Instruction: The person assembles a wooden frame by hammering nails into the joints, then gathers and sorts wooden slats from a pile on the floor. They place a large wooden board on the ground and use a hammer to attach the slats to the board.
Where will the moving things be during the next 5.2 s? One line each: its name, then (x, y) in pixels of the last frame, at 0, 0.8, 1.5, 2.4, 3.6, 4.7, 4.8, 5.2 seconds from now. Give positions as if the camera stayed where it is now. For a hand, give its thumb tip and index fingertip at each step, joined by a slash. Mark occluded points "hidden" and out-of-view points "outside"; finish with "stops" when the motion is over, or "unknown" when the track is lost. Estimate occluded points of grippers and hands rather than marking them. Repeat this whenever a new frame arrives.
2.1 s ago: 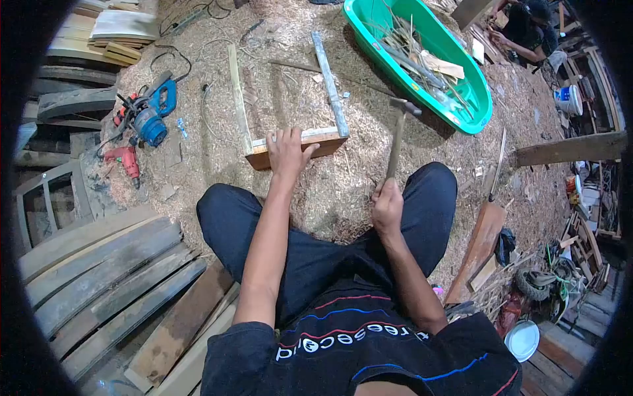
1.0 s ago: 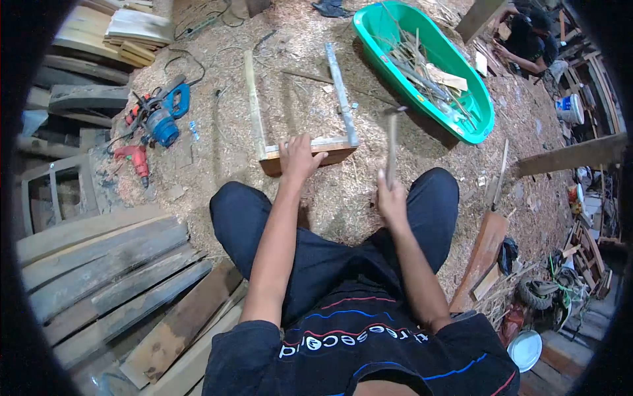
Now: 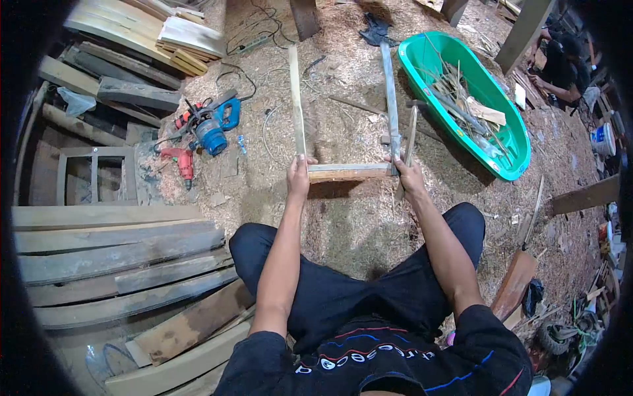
wooden frame with two legs: (348, 168) (351, 179) (351, 180) (355, 207) (354, 180) stops
claw hammer: (410, 142) (425, 137) (418, 135) (456, 133) (339, 201) (338, 200) (337, 196) (372, 166)
left hand: (299, 154)/(311, 161) (284, 156)/(303, 161) (290, 154)/(310, 168) (302, 130)/(309, 137) (310, 148)/(324, 156) (287, 151)/(325, 151) (289, 151)/(326, 153) (302, 149)/(329, 154)
right hand: (395, 155)/(390, 155) (413, 149)/(406, 148) (406, 154)/(399, 153) (443, 125)/(437, 125) (348, 231)/(350, 236) (348, 226)/(351, 230) (350, 226)/(354, 230) (363, 201)/(362, 206)

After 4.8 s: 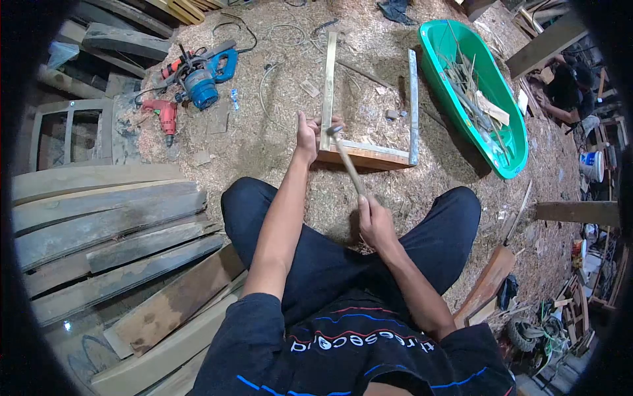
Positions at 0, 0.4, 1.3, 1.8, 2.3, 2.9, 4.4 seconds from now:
wooden frame with two legs: (367, 149) (367, 147) (370, 138) (373, 149) (369, 157) (369, 152) (374, 135)
claw hammer: (349, 166) (395, 140) (434, 129) (433, 141) (439, 121) (439, 127) (438, 129)
left hand: (297, 110)/(338, 118) (312, 110)/(339, 120) (308, 121)/(316, 123) (311, 111)/(337, 124) (306, 105)/(314, 115) (317, 103)/(328, 116) (332, 126)/(332, 122)
right hand: (361, 200)/(363, 205) (383, 176)/(377, 181) (420, 135)/(416, 135) (420, 142)/(418, 143) (420, 135)/(417, 139) (425, 138)/(423, 141) (432, 128)/(420, 125)

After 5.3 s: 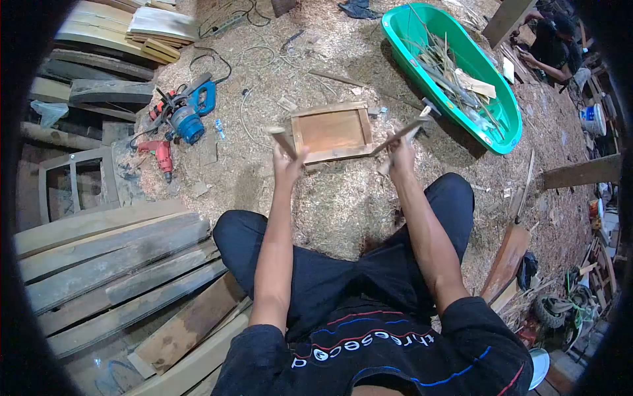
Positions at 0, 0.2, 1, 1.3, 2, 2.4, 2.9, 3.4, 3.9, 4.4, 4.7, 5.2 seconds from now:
claw hammer: (408, 137) (410, 142) (403, 163) (411, 160) (411, 160) hidden hidden hidden hidden hidden hidden hidden
left hand: (303, 145)/(297, 143) (302, 143)/(294, 138) (351, 179)/(346, 163) (361, 192)/(356, 170) unknown
right hand: (403, 131)/(394, 131) (404, 135)/(391, 136) (400, 172)/(405, 168) (439, 189)/(448, 173) unknown

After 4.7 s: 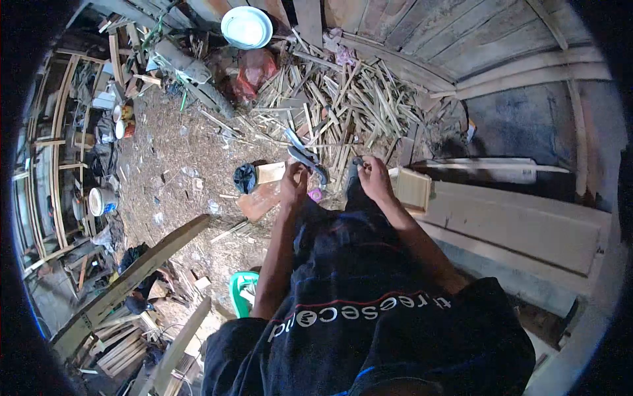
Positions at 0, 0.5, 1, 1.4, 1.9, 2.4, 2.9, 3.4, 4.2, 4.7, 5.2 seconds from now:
thin pale wooden slat: hidden hidden hidden (357, 110) (357, 103) (356, 98) (368, 103) (369, 91) (369, 91) hidden hidden
left hand: (306, 170)/(299, 163) (340, 158)/(335, 153) (344, 128)/(342, 123) (348, 122)/(347, 118) (344, 117)/(344, 115) (350, 112)/(349, 111) (356, 126)/(355, 124) (356, 121)/(354, 120) (352, 117)/(350, 107) (334, 107)/(338, 97) (358, 118)/(360, 110)
right hand: (362, 168)/(366, 158) (377, 155)/(382, 146) (358, 133)/(363, 127) (354, 116)/(359, 111) (364, 121)/(361, 124) (364, 118)/(362, 121) (376, 118)/(373, 122) (370, 123)/(376, 121) (357, 119)/(357, 101) (375, 102)/(379, 99) (369, 119)/(373, 105)

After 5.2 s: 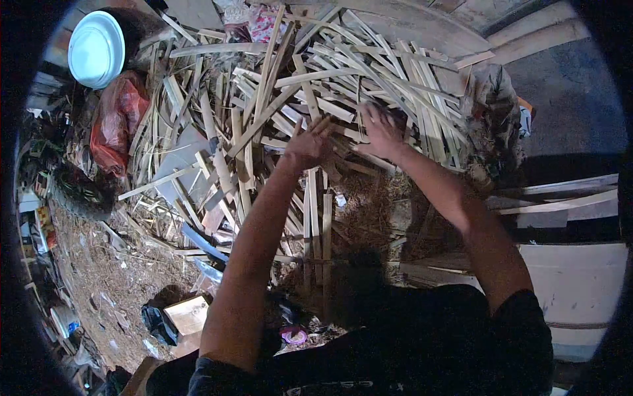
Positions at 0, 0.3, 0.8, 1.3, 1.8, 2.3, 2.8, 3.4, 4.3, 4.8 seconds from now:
long wooden slat: hidden hidden hidden hidden (322, 123) (325, 145) (320, 153) (351, 113) (376, 181) (362, 146)
short wooden slat: hidden hidden hidden hidden (318, 152) (311, 189) (301, 208) (235, 108) hidden hidden
left hand: (331, 149)/(331, 125) (311, 144)/(315, 126) (278, 138)/(280, 128) (284, 138)/(287, 125) (293, 151)/(295, 130) (285, 168)/(293, 153) (304, 201)/(299, 190) (205, 89)/(218, 101) (319, 164)/(317, 161) (308, 154)/(317, 157)
right hand: (360, 143)/(362, 103) (377, 114)/(380, 100) (373, 101)/(370, 83) (339, 120)/(342, 105) (320, 118)/(335, 111) (327, 139)/(342, 138) (318, 151)/(322, 151) (346, 66)/(342, 70) (358, 166)/(368, 143) (371, 174)/(374, 142)

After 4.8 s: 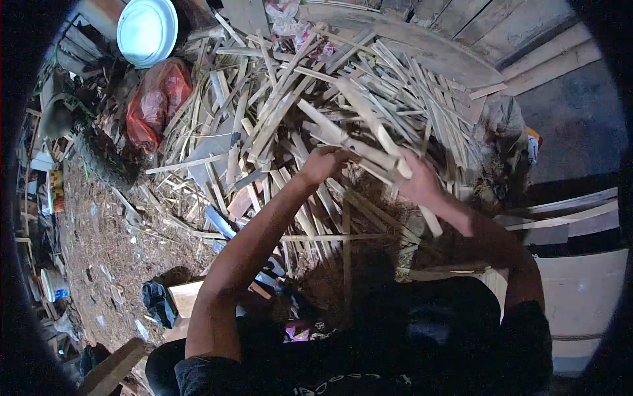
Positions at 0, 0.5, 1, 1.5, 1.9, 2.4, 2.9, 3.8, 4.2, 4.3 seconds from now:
long wooden slat: (390, 148) (373, 102) (331, 91) outside hidden hidden hidden hidden outside outside
left hand: (343, 152)/(349, 156) (341, 113)/(345, 116) (319, 90)/(329, 93) outside unknown
right hand: (396, 174)/(400, 147) (383, 133)/(390, 119) (361, 124)/(367, 109) outside unknown

